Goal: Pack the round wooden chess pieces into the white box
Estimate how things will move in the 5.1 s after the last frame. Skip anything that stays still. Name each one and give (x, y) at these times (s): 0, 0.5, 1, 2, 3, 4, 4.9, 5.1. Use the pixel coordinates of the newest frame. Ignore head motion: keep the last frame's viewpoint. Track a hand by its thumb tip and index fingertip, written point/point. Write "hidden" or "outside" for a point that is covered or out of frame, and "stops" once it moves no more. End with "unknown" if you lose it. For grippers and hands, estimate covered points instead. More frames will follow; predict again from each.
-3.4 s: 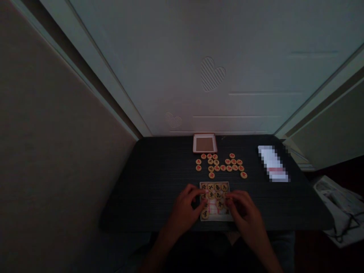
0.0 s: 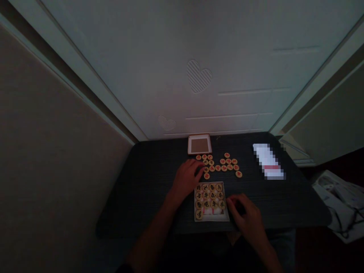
round wooden chess piece with dark character: (206, 162) (204, 163) (204, 163) (216, 192) (211, 203) (213, 206) (215, 207) (221, 204)
left hand: (203, 169)/(205, 167) (202, 165)/(205, 164) (203, 166)/(205, 166) (212, 199)/(214, 193) (207, 210)/(213, 204) (211, 214)/(215, 204) (209, 215)/(212, 207) (199, 208)/(203, 208)
right hand: (229, 202)/(228, 202) (232, 200)/(230, 201) (232, 200)/(230, 201) (219, 197)/(217, 192) (214, 209)/(211, 197) (216, 212)/(213, 203) (217, 215)/(214, 204) (220, 210)/(220, 203)

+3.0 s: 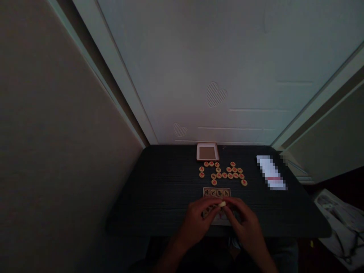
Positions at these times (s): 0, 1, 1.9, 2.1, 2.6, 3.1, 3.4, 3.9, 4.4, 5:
round wooden chess piece with dark character: (222, 204) (225, 207) (226, 209) (231, 207) (229, 210) (232, 206) (240, 205) (239, 204) (235, 205) (216, 217)
left hand: (220, 209)/(225, 204) (224, 213)/(227, 204) (222, 214)/(224, 207) (212, 208)/(214, 209) (211, 215)/(214, 211) (209, 213)/(212, 208) (209, 214)/(212, 210) (209, 212)/(212, 208) (207, 209)/(210, 206) (208, 213)/(210, 215)
right hand: (225, 210)/(222, 199) (228, 212)/(224, 205) (228, 214)/(225, 206) (231, 211)/(229, 205) (229, 213)/(226, 208) (232, 212)/(230, 201) (241, 209)/(239, 203) (240, 208)/(238, 204) (234, 210)/(234, 201) (218, 217)/(217, 218)

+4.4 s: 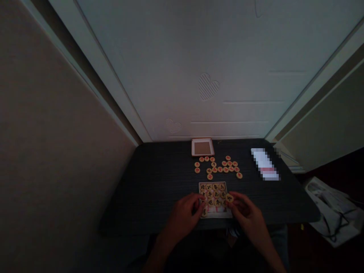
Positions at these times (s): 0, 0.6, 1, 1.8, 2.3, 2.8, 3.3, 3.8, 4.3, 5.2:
round wooden chess piece with dark character: (230, 198) (211, 211) stops
round wooden chess piece with dark character: (214, 165) (214, 165) (214, 165) (214, 165) (212, 163) (211, 163) (209, 163) (210, 162) (222, 195) (220, 200)
left hand: (203, 204)/(206, 201) (204, 208)/(206, 209) (203, 208)/(206, 209) (207, 174)/(209, 172) (205, 168)/(213, 166) (207, 167)/(213, 167) (208, 166)/(210, 166) (209, 167)/(211, 161) (224, 200)/(223, 193) (219, 208)/(222, 202)
right hand: (229, 203)/(229, 195) (213, 211)/(212, 212) (215, 210)/(212, 212) (237, 194)/(234, 193) (240, 194)/(235, 193) (240, 194)/(235, 194) (238, 195)/(234, 195) (238, 195)/(235, 195) (230, 199)/(226, 195) (224, 206)/(221, 197)

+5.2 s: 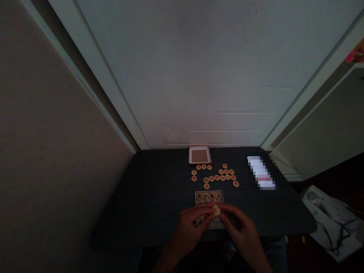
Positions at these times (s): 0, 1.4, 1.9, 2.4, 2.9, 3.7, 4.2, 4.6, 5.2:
round wooden chess piece with dark character: (217, 210) (219, 212) (218, 210) (215, 220) stops
round wooden chess piece with dark character: (206, 180) (206, 180) (206, 180) (206, 180) (206, 180) (206, 179) (205, 177) (213, 191) (214, 208)
left hand: (215, 218)/(219, 212) (216, 218)/(220, 211) (197, 211)/(199, 208) (197, 213)/(200, 212) (197, 212)/(200, 212) (207, 177)/(206, 176) (207, 177)/(208, 175) (214, 192)/(214, 188) (215, 213)/(216, 207)
right hand: (220, 216)/(217, 207) (219, 214)/(218, 212) (221, 213)/(218, 209) (215, 220)/(216, 222) (217, 221)/(217, 225) (237, 208)/(234, 207) (237, 206)/(234, 206) (232, 206)/(229, 202) (219, 216)/(215, 210)

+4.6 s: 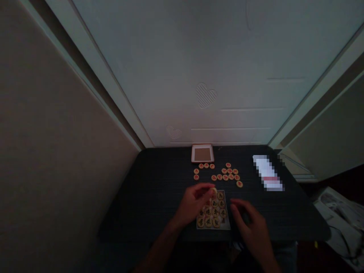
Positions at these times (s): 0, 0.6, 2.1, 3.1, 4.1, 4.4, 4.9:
round wooden chess piece with dark character: (213, 191) (213, 210) (216, 211) (225, 208) (224, 221) stops
left hand: (214, 192)/(215, 188) (214, 214)/(216, 207) (216, 217)/(218, 211) (203, 208)/(206, 204) (198, 211)/(201, 207) stops
right hand: (233, 208)/(230, 203) (218, 218)/(215, 211) (219, 219)/(217, 209) (226, 214)/(223, 208) (224, 222)/(223, 223) stops

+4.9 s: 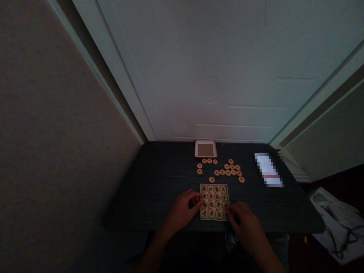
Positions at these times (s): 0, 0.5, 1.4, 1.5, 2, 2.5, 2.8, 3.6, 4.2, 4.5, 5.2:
round wooden chess piece with red character: (242, 180) (242, 180) (242, 180) (242, 180) (242, 180) (242, 180) (240, 179) (236, 184) (239, 181) stops
round wooden chess piece with red character: (212, 180) (212, 180) (212, 180) (212, 180) (212, 180) (212, 180) (212, 180) (212, 180) (212, 179) (210, 177) (210, 173)
left hand: (202, 202)/(204, 199) (202, 201)/(205, 200) (203, 201)/(205, 200) (202, 200)/(205, 198) (201, 188)/(202, 179) (197, 183)/(200, 178) (195, 182)/(199, 178) (195, 189)/(199, 187) (207, 187)/(217, 180) (209, 187)/(216, 180) (190, 174)/(197, 170)
right hand: (228, 212)/(225, 215) (228, 213)/(227, 216) (228, 210)/(224, 205) (229, 209)/(225, 204) (233, 198)/(230, 191) (241, 187)/(240, 183) (240, 180)/(242, 177) (236, 188)/(236, 183) (240, 188)/(239, 182) (242, 188)/(240, 181) (251, 183)/(249, 177)

